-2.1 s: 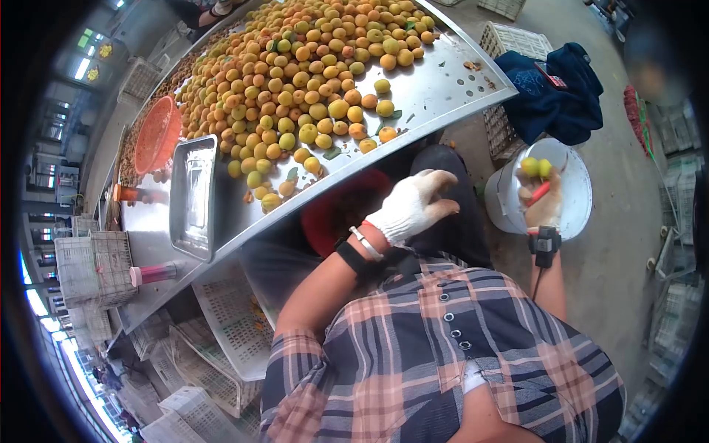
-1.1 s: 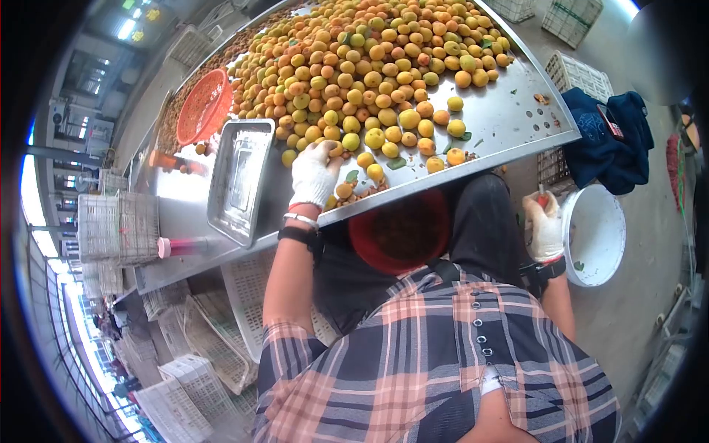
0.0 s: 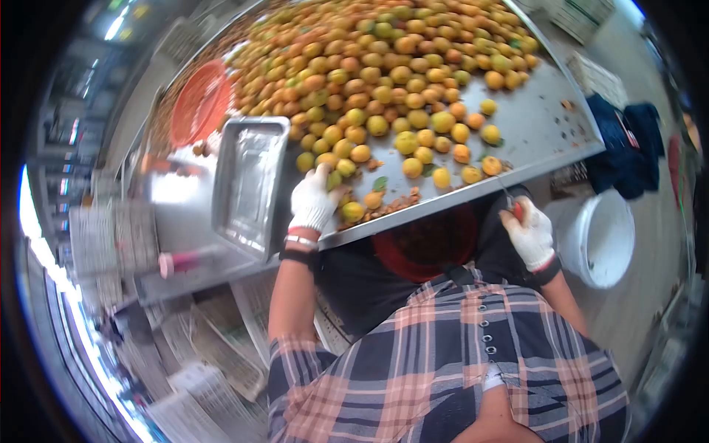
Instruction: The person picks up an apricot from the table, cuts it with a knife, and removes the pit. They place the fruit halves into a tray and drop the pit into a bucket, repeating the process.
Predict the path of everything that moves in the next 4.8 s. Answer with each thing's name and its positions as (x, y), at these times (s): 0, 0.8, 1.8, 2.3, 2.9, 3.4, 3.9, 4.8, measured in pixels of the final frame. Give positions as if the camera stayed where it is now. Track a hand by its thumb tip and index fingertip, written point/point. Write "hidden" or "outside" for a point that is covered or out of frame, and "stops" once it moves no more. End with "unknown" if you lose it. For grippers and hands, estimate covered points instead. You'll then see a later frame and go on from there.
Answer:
red-handled curved knife: (513, 204) (530, 208) (518, 204) (561, 203) (615, 270) (570, 246) (534, 216) (589, 190)
yellow-green apricot: (332, 178) hidden (359, 184) (390, 160) hidden hidden hidden hidden
yellow apricot: hidden hidden (378, 199) (378, 199) (378, 199) (399, 197) (428, 195) hidden
left hand: (343, 186)/(329, 169) (365, 164)/(355, 151) (366, 196)/(351, 182) (397, 167)/(389, 159) (596, 242)/(591, 226) (386, 200)/(376, 186) (421, 196)/(435, 185) (385, 134)/(371, 107)
right hand: (504, 212)/(513, 208) (531, 216)/(533, 217) (515, 214)/(523, 211) (545, 216)/(547, 215) (601, 267)/(600, 268) (556, 249)/(558, 248) (517, 226)/(517, 210) (582, 199)/(586, 187)

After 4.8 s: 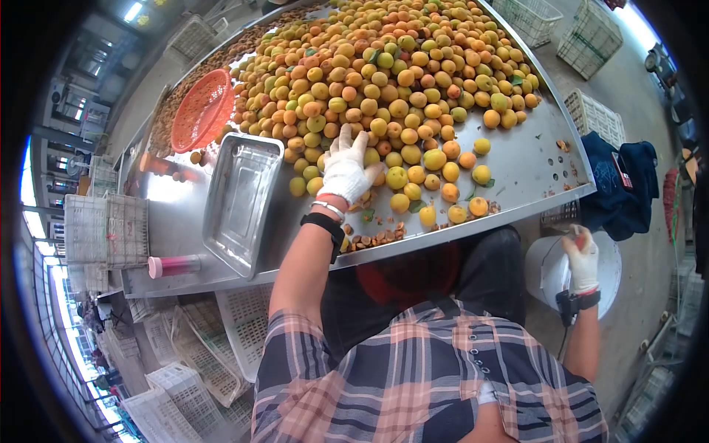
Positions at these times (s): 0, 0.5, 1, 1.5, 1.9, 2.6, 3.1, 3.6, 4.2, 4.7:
red-handled curved knife: (575, 234) (489, 245) (482, 243) (481, 242) (482, 241) (486, 241) (487, 240) (495, 241) (418, 275) (414, 316)
yellow-orange apricot: hidden hidden hidden hidden hidden (394, 146) (394, 146) (396, 158) (378, 298) (394, 331)
left hand: (376, 169)/(364, 140) (377, 236)/(382, 213) (376, 150)/(370, 116) (391, 176)/(382, 160) (420, 148)/(410, 118) (378, 165)/(377, 158) (391, 158)/(389, 140) (402, 171)/(394, 151) (376, 307)/(384, 259) (395, 332)/(399, 294)
right hand: (567, 242)/(573, 231) (488, 254)/(495, 237) (483, 248)/(490, 240) (484, 245)/(491, 239) (486, 246)/(494, 239) (490, 246)/(497, 239) (492, 244)/(498, 237) (489, 249)/(504, 241) (419, 301)/(416, 291) (414, 337)/(416, 325)

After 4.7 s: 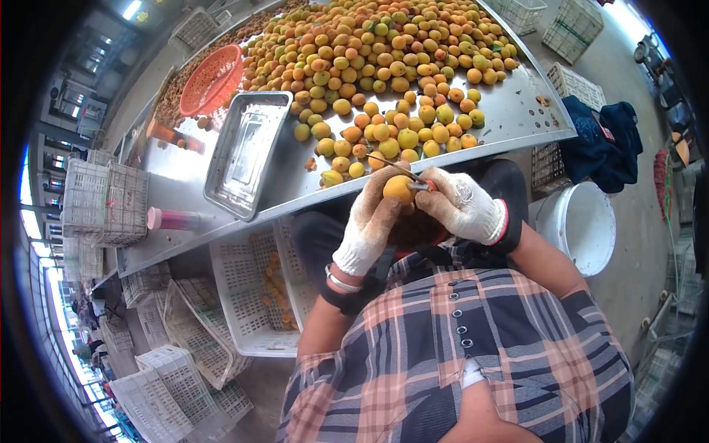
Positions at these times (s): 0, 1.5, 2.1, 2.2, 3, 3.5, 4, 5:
red-handled curved knife: (417, 179) (414, 193) (400, 198) (395, 198) (382, 186) (390, 184) (386, 185) (385, 177)
yellow-orange apricot: (399, 190) (381, 190) (366, 191) (365, 191) (365, 179) (369, 175) (371, 176) (361, 183)
left hand: (400, 199)/(401, 169) (373, 197)/(385, 167) (368, 195)/(373, 169) (367, 192)/(370, 169) (345, 175)/(366, 155) (351, 173)/(375, 154) (345, 166)/(376, 155) (373, 179)/(373, 167)
right hand: (419, 199)/(420, 195) (417, 210)/(417, 214) (401, 221)/(407, 219) (396, 221)/(402, 219) (378, 212)/(384, 202) (383, 204)/(385, 184) (379, 204)/(386, 200) (394, 198)/(387, 195)

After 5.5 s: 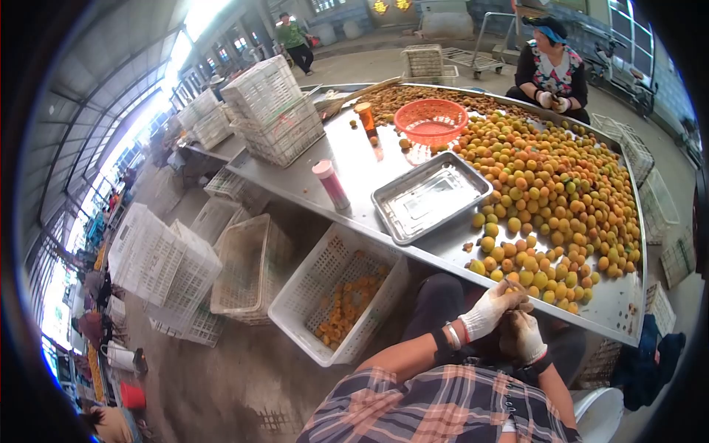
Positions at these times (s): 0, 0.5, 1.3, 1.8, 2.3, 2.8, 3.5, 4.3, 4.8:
red-handled curved knife: (516, 299) (520, 301) (545, 288) (550, 278) (549, 280) (559, 300) (546, 305) (556, 301) (556, 302)
yellow-orange apricot: (514, 292) (518, 293) (526, 289) (526, 284) (526, 280) (532, 292) (531, 301) (535, 296) (526, 306)
left hand: (519, 294)/(521, 291) (522, 295)/(522, 293) (522, 289)/(526, 284) (534, 291)/(542, 287) (525, 279)/(537, 283) (528, 274)/(542, 282) (525, 304)/(532, 296) (527, 298)/(529, 295) (524, 297)/(525, 299)
right hand: (512, 315)/(504, 318) (515, 316)/(509, 314) (536, 296)/(544, 286) (543, 277)/(548, 286) (536, 276)/(545, 281) (561, 287)/(555, 282) (539, 299)/(535, 290) (538, 302)/(540, 291) (540, 301)/(538, 297)

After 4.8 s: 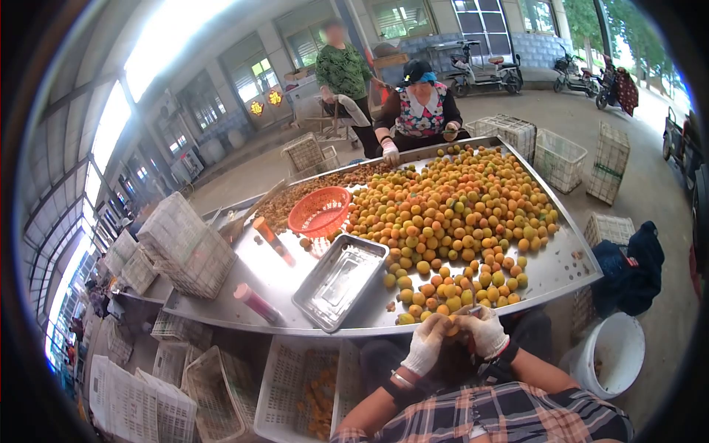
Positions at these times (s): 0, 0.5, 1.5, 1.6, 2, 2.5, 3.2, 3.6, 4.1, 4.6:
red-handled curved knife: (475, 310) (473, 315) (478, 311) (481, 311) (490, 297) (497, 281) (498, 291) (495, 281) (507, 289) (501, 301)
yellow-orange apricot: (451, 328) (451, 327) (453, 321) (455, 315) (457, 322) (458, 336) (458, 336) (454, 345) hidden hidden
left hand: (446, 322)/(450, 323) (457, 333)/(456, 322) (453, 326)/(454, 317) (449, 319)/(450, 309) (462, 329)/(459, 309) (463, 332)/(459, 320) (466, 333)/(462, 317) (467, 341)/(466, 329) (477, 345)/(474, 331) (480, 347)/(479, 328)
right hand: (458, 318)/(457, 316) (459, 325)/(458, 318) (469, 322)/(466, 318) (471, 314)/(466, 314) (475, 305)/(474, 304) (478, 281)/(478, 273) (470, 295)/(475, 283) (476, 285)/(475, 287) (493, 284)/(489, 300) (492, 293)/(488, 303)

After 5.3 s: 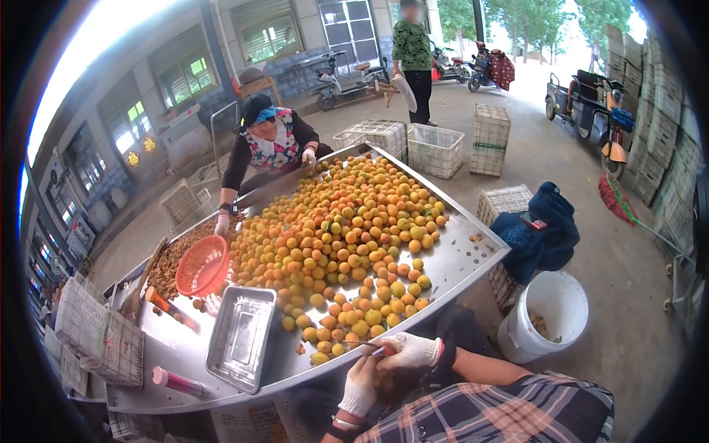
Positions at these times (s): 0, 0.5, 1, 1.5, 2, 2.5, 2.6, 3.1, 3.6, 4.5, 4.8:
red-handled curved knife: (382, 349) (393, 333) (408, 328) (410, 327) (409, 322) (372, 347) (372, 351) (350, 367) (321, 384) (327, 376) (344, 370)
yellow-orange apricot: hidden (383, 370) (240, 349) (219, 366) stops
small orange apricot: (351, 339) (351, 339) (351, 339) (351, 336) (350, 335) (360, 358) (361, 363) (359, 371) (322, 388) (312, 396) (318, 388)
left hand: (371, 356)/(382, 355) (372, 365)/(377, 363) (242, 342)/(232, 338) (354, 341)/(342, 335) (354, 344)/(347, 328) (369, 371)/(359, 346) (372, 374)/(360, 351) (359, 382)/(351, 364) (330, 400)/(323, 388) (320, 400)/(312, 392) (327, 394)/(316, 378)
right hand: (380, 367)/(363, 353) (381, 350)/(381, 345) (404, 338)/(404, 339) (406, 336)/(409, 340) (406, 329)/(405, 333) (375, 361)/(371, 362) (375, 365)/(373, 364) (360, 379)/(353, 370) (328, 391)/(330, 390) (330, 383)/(326, 394) (350, 385)/(349, 377)

